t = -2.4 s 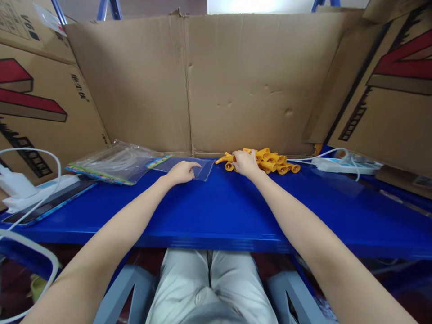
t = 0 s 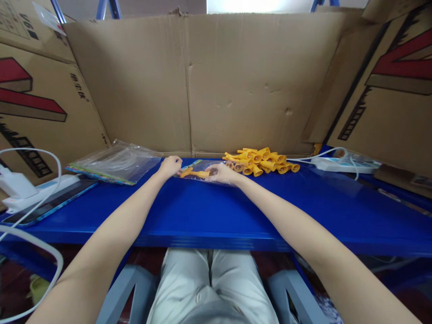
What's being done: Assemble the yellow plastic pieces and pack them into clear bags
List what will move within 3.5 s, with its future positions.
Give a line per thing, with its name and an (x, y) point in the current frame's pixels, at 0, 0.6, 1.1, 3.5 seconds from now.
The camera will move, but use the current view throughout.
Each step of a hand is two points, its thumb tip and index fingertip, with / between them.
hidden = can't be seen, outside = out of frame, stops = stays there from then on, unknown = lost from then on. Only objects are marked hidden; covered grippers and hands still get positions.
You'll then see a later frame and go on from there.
yellow plastic toy horn: (194, 174) (187, 175) (181, 177) (181, 177)
yellow plastic toy horn: hidden hidden (233, 157) (203, 172)
right hand: (206, 180)/(204, 172) (215, 169)/(210, 170) (225, 168)/(227, 162) (208, 178)/(208, 171)

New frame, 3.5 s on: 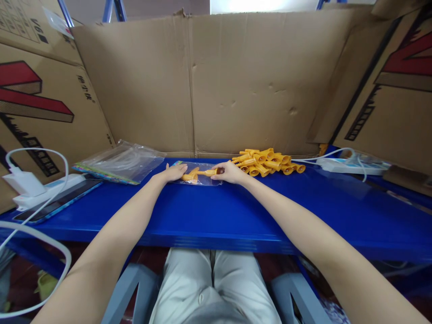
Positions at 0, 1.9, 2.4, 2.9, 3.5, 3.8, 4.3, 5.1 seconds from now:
yellow plastic toy horn: (206, 172) (195, 169) stops
yellow plastic toy horn: hidden (249, 157) (245, 148) (230, 169) (231, 176) (223, 172) (226, 179) (220, 171)
right hand: (211, 178)/(211, 171) (243, 159)/(245, 155) (240, 146)/(242, 139) (223, 164)/(215, 150) (234, 180)/(234, 179) (228, 176)/(225, 175) (231, 181)/(226, 180) (224, 171)/(223, 170)

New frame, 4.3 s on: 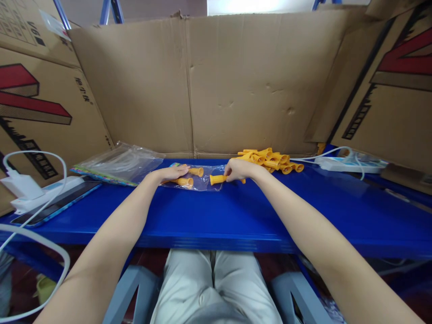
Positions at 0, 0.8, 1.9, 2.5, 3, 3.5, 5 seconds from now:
yellow plastic toy horn: (225, 179) (219, 172) (212, 174) (203, 172) (201, 167) stops
right hand: (230, 181)/(225, 180) (223, 172)/(222, 170) (214, 169)/(215, 170) (214, 175)/(210, 176) (215, 178)/(210, 175) (207, 177)/(201, 170) (212, 173)/(210, 171)

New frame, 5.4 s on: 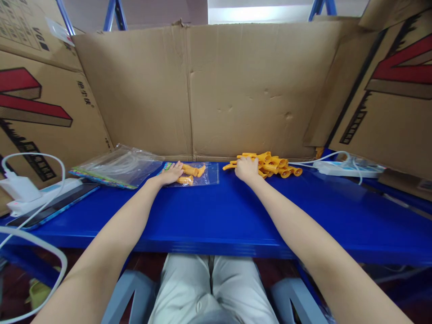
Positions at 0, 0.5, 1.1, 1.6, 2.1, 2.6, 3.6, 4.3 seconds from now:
yellow plastic toy horn: (242, 163) (243, 162) (228, 162) (223, 181) (217, 177) (212, 177) (198, 175) (197, 177)
left hand: (183, 170)/(183, 163) (184, 169)/(182, 164) (186, 170)/(183, 163) (187, 171)/(187, 164) (184, 166)/(185, 163) (190, 163)/(194, 169) (188, 162)/(194, 166) (185, 164)/(184, 162)
right hand: (238, 165)/(236, 164) (240, 167)/(238, 162) (222, 157)/(223, 150) (225, 181)/(223, 178) (226, 180)/(225, 180) (215, 180)/(216, 180) (208, 181)/(204, 180) (235, 168)/(236, 166)

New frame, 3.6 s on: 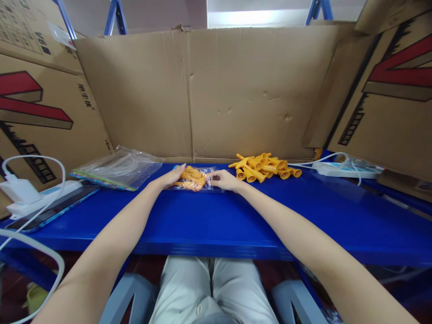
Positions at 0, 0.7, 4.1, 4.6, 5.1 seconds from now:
yellow plastic toy horn: hidden (242, 163) (207, 180) (202, 182) (200, 181)
left hand: (188, 164)/(193, 167) (185, 165)/(184, 163) stops
right hand: (208, 183)/(204, 181) (235, 169)/(236, 167) (211, 177)/(214, 175) (207, 179)/(213, 176) (209, 182)/(211, 178)

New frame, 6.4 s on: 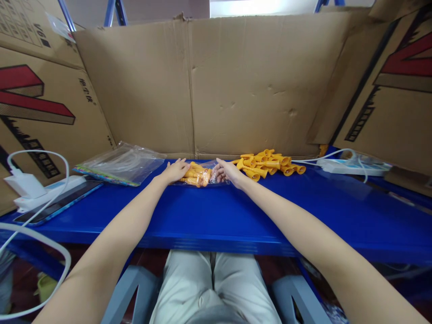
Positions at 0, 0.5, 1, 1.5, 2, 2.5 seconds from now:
clear plastic bag with colorful header: (198, 175) (199, 178) (206, 184) (210, 185) (209, 187) (209, 189)
left hand: (189, 165)/(191, 164) (190, 164)/(189, 168) (194, 167)/(193, 173) (195, 169)/(192, 173) (195, 166)/(192, 167) (195, 169)/(191, 167)
right hand: (215, 161)/(214, 171) (225, 169)/(225, 172) (226, 168)/(229, 169) (224, 170)/(229, 164) (224, 170)/(224, 167) (224, 171)/(225, 171)

